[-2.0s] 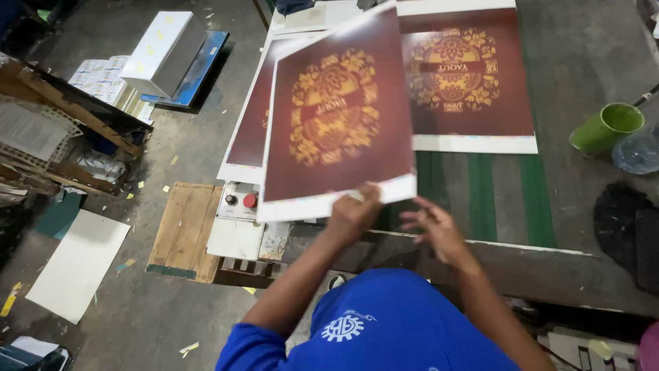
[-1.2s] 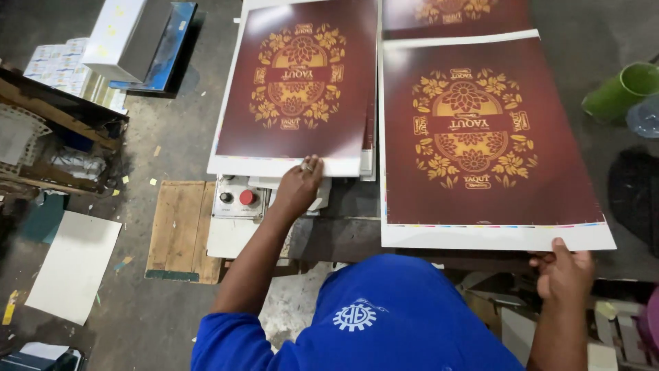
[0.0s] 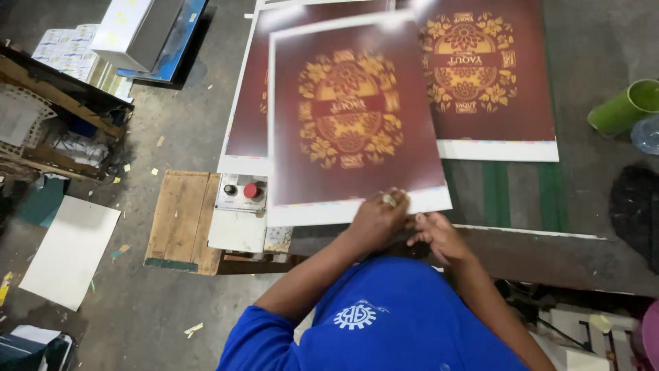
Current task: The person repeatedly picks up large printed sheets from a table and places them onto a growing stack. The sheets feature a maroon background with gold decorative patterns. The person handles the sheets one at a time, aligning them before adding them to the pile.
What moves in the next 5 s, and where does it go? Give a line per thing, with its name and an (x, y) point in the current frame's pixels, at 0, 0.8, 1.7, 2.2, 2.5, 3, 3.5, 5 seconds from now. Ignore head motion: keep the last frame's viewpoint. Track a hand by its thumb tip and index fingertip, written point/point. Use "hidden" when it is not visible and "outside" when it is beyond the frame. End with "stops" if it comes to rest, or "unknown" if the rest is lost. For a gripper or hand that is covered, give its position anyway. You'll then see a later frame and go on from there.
maroon sheet with gold pattern: (350, 108) (475, 129) (462, 95) (462, 95) (462, 95) (462, 95) (462, 95) hidden
maroon sheet with gold pattern: (252, 93) (313, 66) (315, 96) (356, 129) (415, 131) (472, 146) (471, 145) (439, 5)
maroon sheet with gold pattern: hidden hidden hidden (301, 51) (301, 51) (301, 51) (307, 42) (440, 149)
left hand: (405, 214)/(406, 195) (319, 163)/(325, 149) (333, 178)/(334, 167) (419, 240)/(419, 222) (361, 167)/(361, 158) (350, 167)/(337, 144) (329, 123)/(321, 131) (359, 178)/(363, 170)
right hand: (421, 218)/(412, 207) (554, 262)/(556, 254) (534, 220)/(536, 216) (429, 224)/(423, 218) (501, 235)/(503, 227) (554, 262)/(561, 253) (548, 262)/(554, 253) (515, 232)/(514, 224)

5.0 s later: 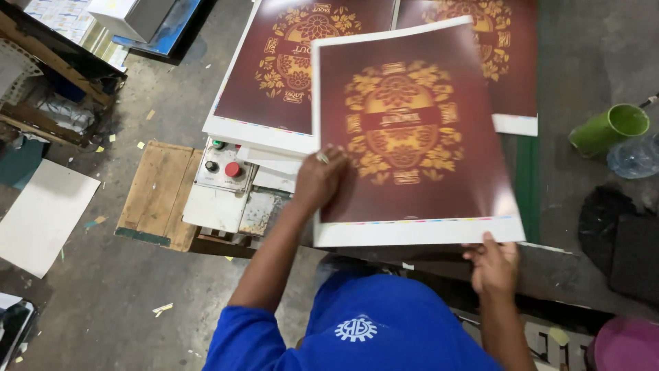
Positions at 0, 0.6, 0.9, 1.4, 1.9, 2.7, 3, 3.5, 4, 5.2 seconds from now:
maroon sheet with gold pattern: (402, 122) (429, 113) (417, 111) (427, 79) outside outside outside outside hidden hidden
maroon sheet with gold pattern: (288, 54) (294, 34) (285, 37) (287, 31) (311, 16) (436, 85) (459, 101) (462, 92) (463, 49) (463, 49)
maroon sheet with gold pattern: hidden hidden hidden hidden (361, 87) (361, 87) (313, 25) (315, 21) outside (469, 102)
maroon sheet with gold pattern: hidden hidden hidden hidden hidden hidden hidden hidden (363, 86) (312, 34)
left hand: (340, 164)/(345, 157) (312, 122)/(310, 114) (307, 141)/(309, 133) (309, 133)/(313, 129) (309, 127)/(313, 114) (340, 156)/(333, 115) (316, 122)/(317, 115) (326, 138)/(320, 133) (310, 122)/(315, 107) (324, 137)/(320, 120)
right hand: (484, 233)/(485, 226) (522, 252)/(528, 242) (515, 249)/(523, 237) (514, 207)/(519, 199) (465, 187)/(468, 179) (502, 213)/(506, 205) (530, 237)/(532, 233) (516, 224)/(521, 216) (475, 200)/(479, 192) (540, 242)/(543, 236)

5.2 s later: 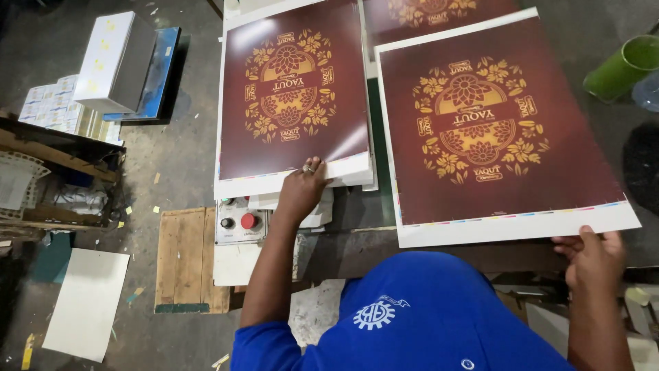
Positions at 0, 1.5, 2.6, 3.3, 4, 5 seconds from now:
maroon sheet with gold pattern: (474, 120) (368, 48) (368, 48) (368, 48) hidden hidden
maroon sheet with gold pattern: (289, 87) (335, 131) (414, 153) (328, 99) stops
maroon sheet with gold pattern: hidden (239, 83) (273, 91) (273, 114) (371, 112) (447, 110)
maroon sheet with gold pattern: hidden hidden hidden (205, 149) (205, 149) (267, 93)
left hand: (329, 180)/(320, 164) (371, 196)/(370, 182) (318, 170)/(310, 167) (329, 191)/(325, 179) (344, 183)/(341, 172) (305, 180)/(304, 176)
right hand: (584, 226)/(584, 218) (478, 196)/(476, 190) (560, 235)/(563, 225) (497, 202)/(497, 191) (495, 198)/(493, 194) (568, 210)/(567, 207)

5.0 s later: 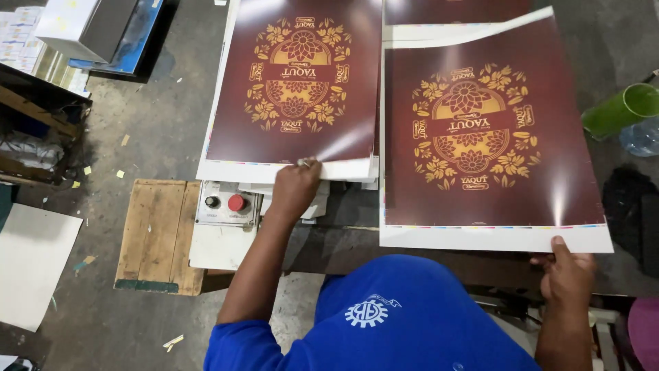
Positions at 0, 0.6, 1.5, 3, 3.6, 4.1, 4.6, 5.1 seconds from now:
maroon sheet with gold pattern: (474, 126) (474, 105) outside hidden hidden hidden hidden hidden
maroon sheet with gold pattern: (299, 74) (308, 70) (359, 51) (468, 67) (484, 53) stops
maroon sheet with gold pattern: hidden hidden (240, 81) (306, 61) (347, 88) (400, 133) (462, 137) (469, 128)
left hand: (314, 171)/(314, 167) (317, 168)/(318, 163) (383, 184)/(385, 168) (326, 168)/(328, 161) (381, 206)/(394, 189) (390, 217)/(394, 202) (360, 206)/(336, 160) (360, 188)/(339, 150)
right hand: (558, 238)/(557, 235) (546, 211)/(550, 203) (424, 188)/(417, 174) (519, 166)/(518, 161) (440, 214)/(434, 198) (476, 233)/(473, 229) (547, 254)/(549, 242) (558, 245)/(559, 234)

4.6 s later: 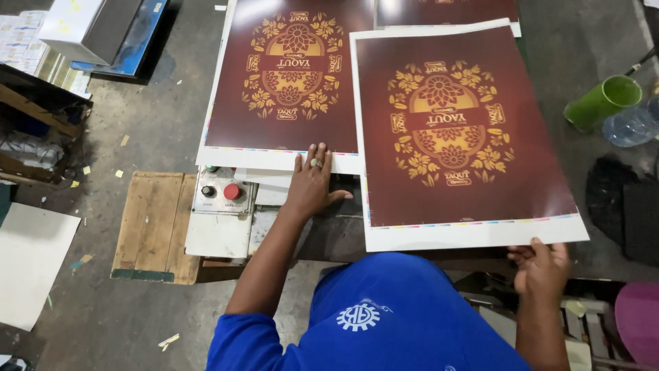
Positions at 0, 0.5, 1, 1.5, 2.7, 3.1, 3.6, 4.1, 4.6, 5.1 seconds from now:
maroon sheet with gold pattern: (448, 122) (455, 114) (468, 94) (452, 12) outside outside hidden hidden hidden hidden
maroon sheet with gold pattern: (293, 66) (293, 66) (291, 56) (304, 48) (453, 65) (462, 65) (451, 14) outside stops
maroon sheet with gold pattern: hidden hidden hidden hidden (304, 50) (304, 50) (303, 49) (354, 83) (461, 107) (452, 98)
maroon sheet with gold pattern: hidden hidden hidden hidden hidden hidden hidden (252, 46) (252, 46) (307, 54)
left hand: (351, 195)/(327, 150) (351, 178)/(330, 140) (309, 157)/(310, 151) (318, 161)/(320, 152) (340, 145)/(329, 119) (318, 158)/(310, 139) (305, 135)/(307, 133) (412, 187)/(407, 172) (338, 168)/(328, 132) (326, 136)/(321, 142)
right hand: (534, 240)/(537, 229) (545, 232)/(546, 221) (543, 206)/(549, 194) (507, 93)/(509, 84) (492, 176)/(494, 170) (495, 168)/(495, 162) (480, 104)/(475, 101) (413, 179)/(402, 176) (519, 209)/(522, 201) (497, 188)/(498, 184)

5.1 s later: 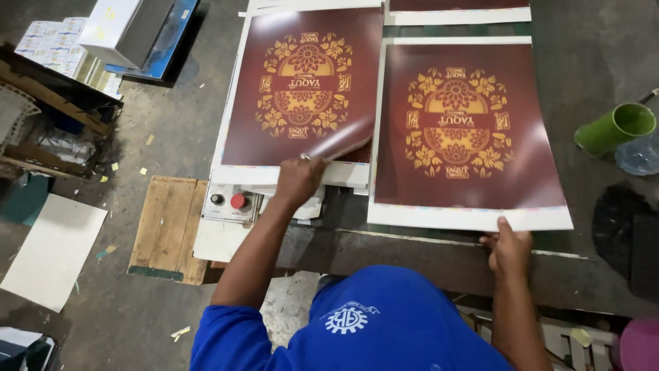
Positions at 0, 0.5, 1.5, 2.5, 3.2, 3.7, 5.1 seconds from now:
maroon sheet with gold pattern: (457, 123) (456, 73) (456, 73) (456, 73) hidden hidden hidden
maroon sheet with gold pattern: (305, 85) (301, 84) (447, 119) (461, 37) (465, 19) outside hidden
maroon sheet with gold pattern: hidden (347, 124) (347, 124) (317, 60) (326, 49) (322, 50) (459, 70)
left hand: (323, 161)/(318, 166) (303, 159)/(306, 156) (358, 204)/(341, 164) (331, 173)/(336, 156) (332, 169)/(338, 155) (328, 168)/(334, 156) (332, 167)/(329, 152)
right hand: (500, 218)/(502, 213) (484, 185)/(489, 178) (507, 230)/(511, 224) (519, 121)/(522, 116) (517, 102)/(514, 99) (507, 65)/(502, 68) (516, 156)/(516, 154)

